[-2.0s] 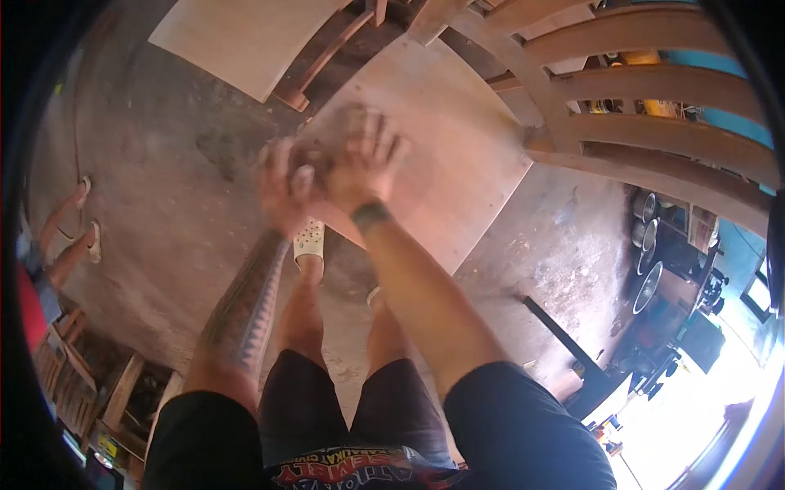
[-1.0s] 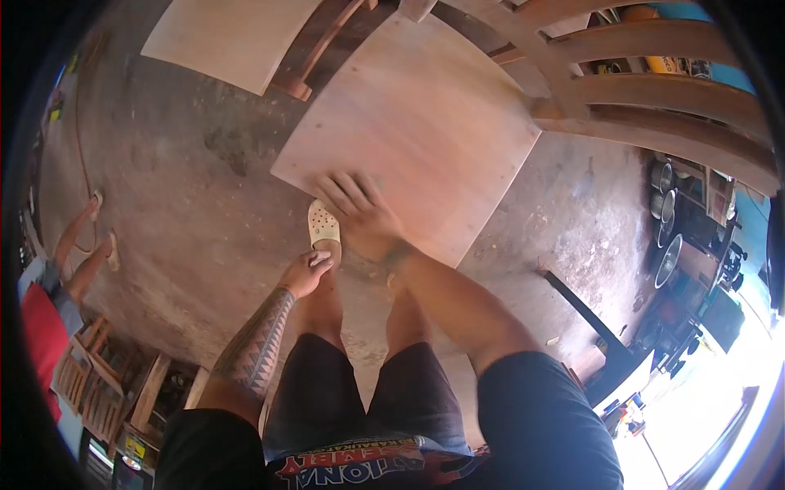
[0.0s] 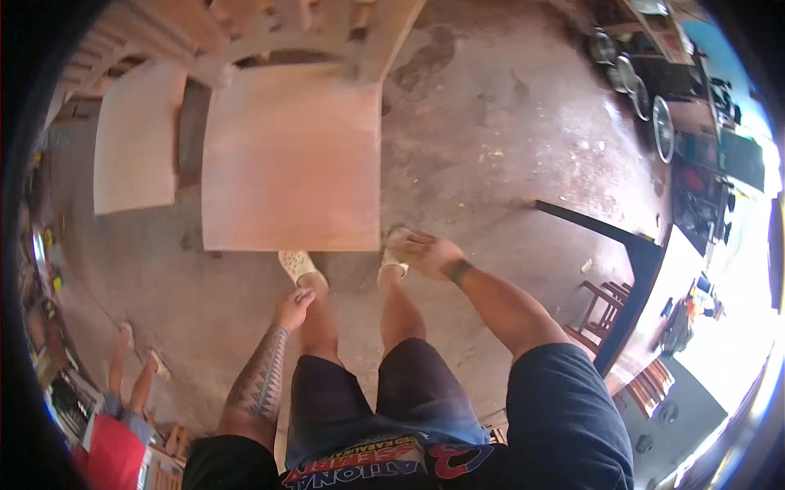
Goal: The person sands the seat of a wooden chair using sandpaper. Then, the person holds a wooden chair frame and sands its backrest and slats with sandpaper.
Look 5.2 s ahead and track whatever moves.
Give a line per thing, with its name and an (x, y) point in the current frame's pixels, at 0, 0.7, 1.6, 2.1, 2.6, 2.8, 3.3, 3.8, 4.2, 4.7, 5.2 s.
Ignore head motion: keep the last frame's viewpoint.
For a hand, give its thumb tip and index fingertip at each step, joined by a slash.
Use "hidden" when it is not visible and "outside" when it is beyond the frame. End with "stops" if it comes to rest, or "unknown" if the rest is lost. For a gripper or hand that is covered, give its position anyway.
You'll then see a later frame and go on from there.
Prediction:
small worn sandpaper piece: (400, 243) (637, 365) hidden hidden hidden hidden hidden hidden hidden hidden hidden
left hand: (310, 292)/(309, 291) (222, 294)/(222, 283) (325, 481)/(323, 474) outside/(312, 485) outside outside/(289, 489) outside (192, 488)/(195, 484) (182, 480)/(186, 478) outside outside
right hand: (411, 261)/(390, 247) (646, 362)/(641, 358) (202, 430)/(191, 394) (219, 469)/(212, 453) (158, 419)/(154, 406) (141, 435)/(139, 428) (170, 474)/(165, 464) (113, 478)/(113, 480) unknown

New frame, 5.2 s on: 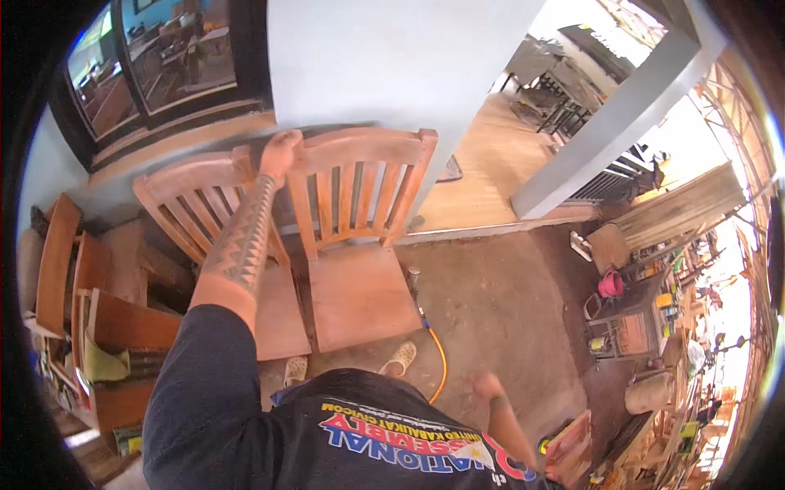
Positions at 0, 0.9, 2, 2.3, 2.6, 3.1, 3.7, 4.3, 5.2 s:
wooden chair with slatted back: (357, 245) (375, 271) (363, 359) (370, 342) (374, 333) (378, 326) (368, 348) (371, 365) (367, 317)
folded gray sandpaper with yellow backing: hidden hidden (417, 223) (417, 223) (417, 223) (417, 229) (458, 227) (474, 185) (474, 321)
left hand: (297, 135)/(299, 133) (323, 260)/(322, 256) (349, 442)/(332, 435) (420, 413)/(401, 436) (427, 409)/(414, 437) (437, 400)/(425, 434) (414, 434)/(387, 455) (415, 413)/(405, 420) (438, 346)/(425, 340)
right hand: (466, 388)/(466, 379) (463, 261)/(457, 233) (481, 271)/(480, 272) (456, 273)/(454, 271) (428, 251)/(427, 244) (417, 238)/(415, 230) (462, 220)/(456, 223) (477, 169)/(462, 162) (500, 346)/(454, 341)

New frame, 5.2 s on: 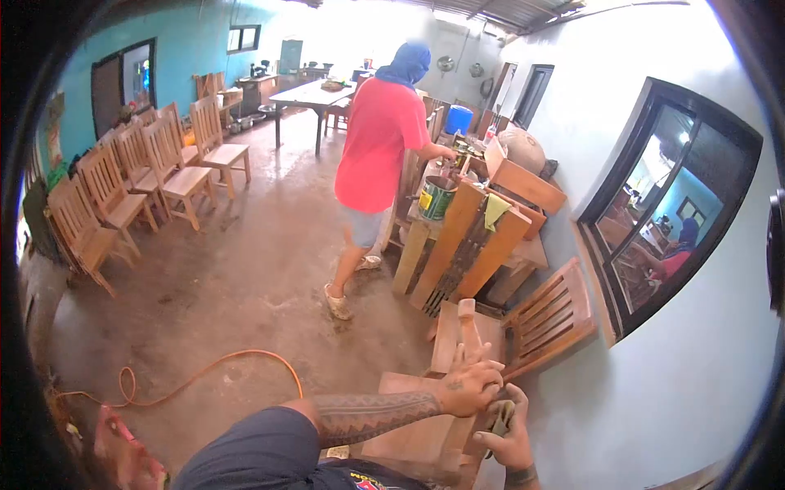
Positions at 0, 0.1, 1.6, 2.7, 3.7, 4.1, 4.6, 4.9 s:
wooden chair with slatted back: (448, 416) (448, 420) (476, 369) (449, 331) (462, 365) (459, 361) (464, 376) (455, 375)
left hand: (496, 389)/(496, 387) (499, 388)/(498, 384) (311, 375)/(311, 375) (278, 329)/(273, 330) (265, 328)/(267, 329) (268, 325)/(268, 327) (270, 326)/(262, 327) (266, 332)/(265, 331)
right hand: (477, 434)/(506, 390) (485, 431)/(506, 397) (540, 386)/(545, 382) (523, 355)/(529, 353) (532, 387)/(539, 378) (529, 381)/(535, 376) (538, 390)/(545, 380) (513, 370)/(527, 367)

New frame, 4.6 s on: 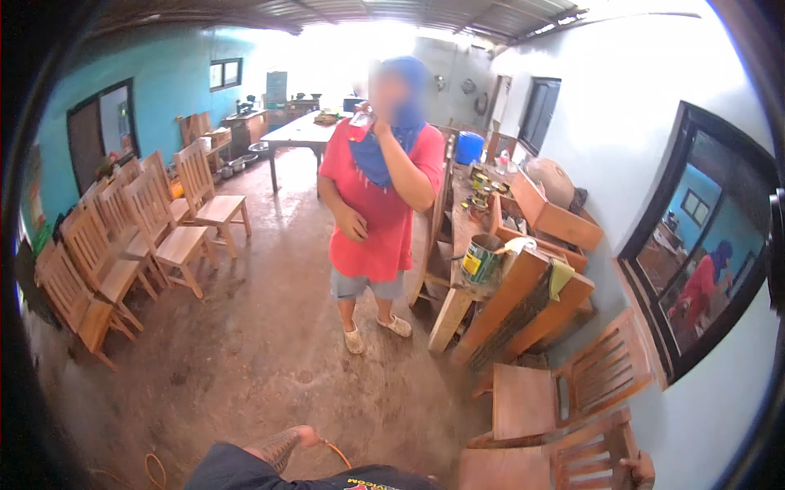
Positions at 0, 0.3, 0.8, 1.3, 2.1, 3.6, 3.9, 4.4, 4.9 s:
wooden chair with slatted back: (552, 463) (559, 480) (572, 484) outside outside outside outside (200, 359) (193, 257)
folded gray sandpaper with yellow backing: hidden hidden outside outside outside hidden hidden hidden (273, 241)
left hand: (327, 444)/(314, 441) (324, 452)/(321, 447) (442, 445)/(440, 438) (607, 417)/(599, 424) (608, 460)/(608, 446) outside outside (158, 337)/(156, 338) (166, 246)/(166, 253)
right hand: (623, 465)/(625, 450) (615, 467)/(620, 455) outside outside outside outside outside/(404, 469) (336, 316)/(328, 320) (276, 236)/(274, 245)

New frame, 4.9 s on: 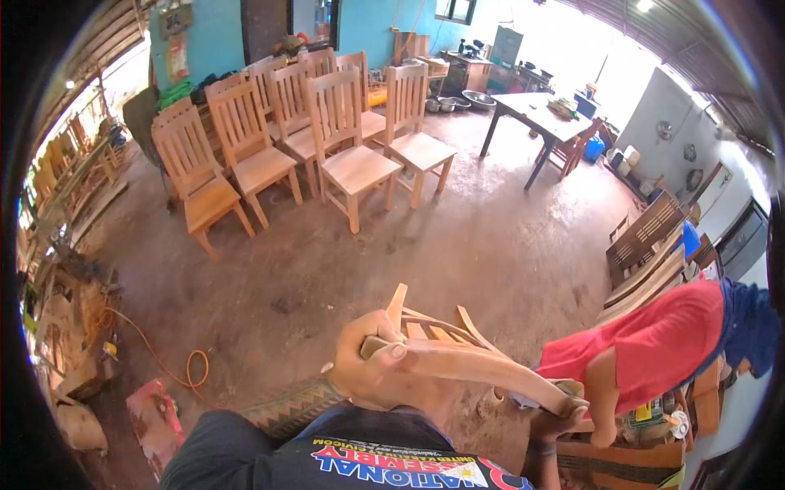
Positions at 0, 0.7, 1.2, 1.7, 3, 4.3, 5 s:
wooden chair with slatted back: (442, 361) (459, 264) (510, 236) (522, 236) (515, 228) (505, 235) (505, 235)
folded gray sandpaper with yellow backing: (569, 392) (544, 273) hidden hidden (532, 159) (533, 168) (528, 160)
left hand: (402, 345)/(393, 347) (408, 164)/(404, 167) (508, 142)/(506, 148) (526, 150)/(524, 155) (514, 162)/(523, 151) (538, 150)/(529, 157) (524, 154)/(528, 154)
right hand: (587, 408)/(562, 385) (563, 285)/(541, 272) (596, 231)/(580, 241) (594, 214)/(586, 221) (541, 160)/(539, 160) (538, 179)/(537, 180) (532, 168)/(536, 167)

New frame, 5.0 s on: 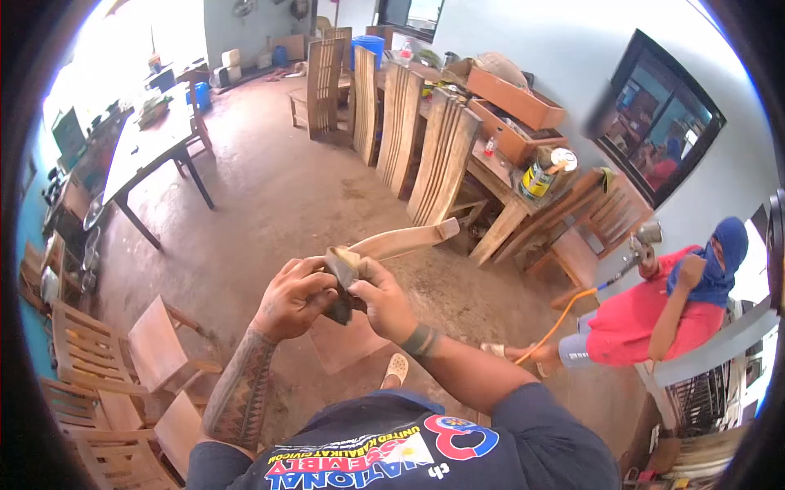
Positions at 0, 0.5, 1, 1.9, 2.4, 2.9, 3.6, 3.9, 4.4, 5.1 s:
wooden chair with slatted back: (362, 312) (362, 312) (362, 312) (362, 312) (362, 312) (362, 312) (356, 279) stops
folded gray sandpaper with yellow backing: (341, 284) (348, 307) (347, 319) (324, 333) (340, 285) (343, 286) (394, 190) (396, 196) stops
left hand: (339, 293)/(339, 284) (329, 289)/(320, 287) (325, 296)/(316, 301) (304, 312)/(297, 316) (316, 301)/(310, 298) (326, 297)/(319, 296) (335, 287)/(322, 292) (336, 295)/(322, 299) (339, 295)/(326, 298) (339, 290)/(326, 294)
right hand: (355, 280)/(347, 268) (349, 282)/(339, 283) (344, 294)/(336, 301) (322, 347)/(318, 333) (329, 314)/(329, 301) (347, 269)/(331, 271) (398, 196)/(398, 193) (398, 198)/(400, 199) (400, 196)/(403, 198) (402, 193)/(405, 198)

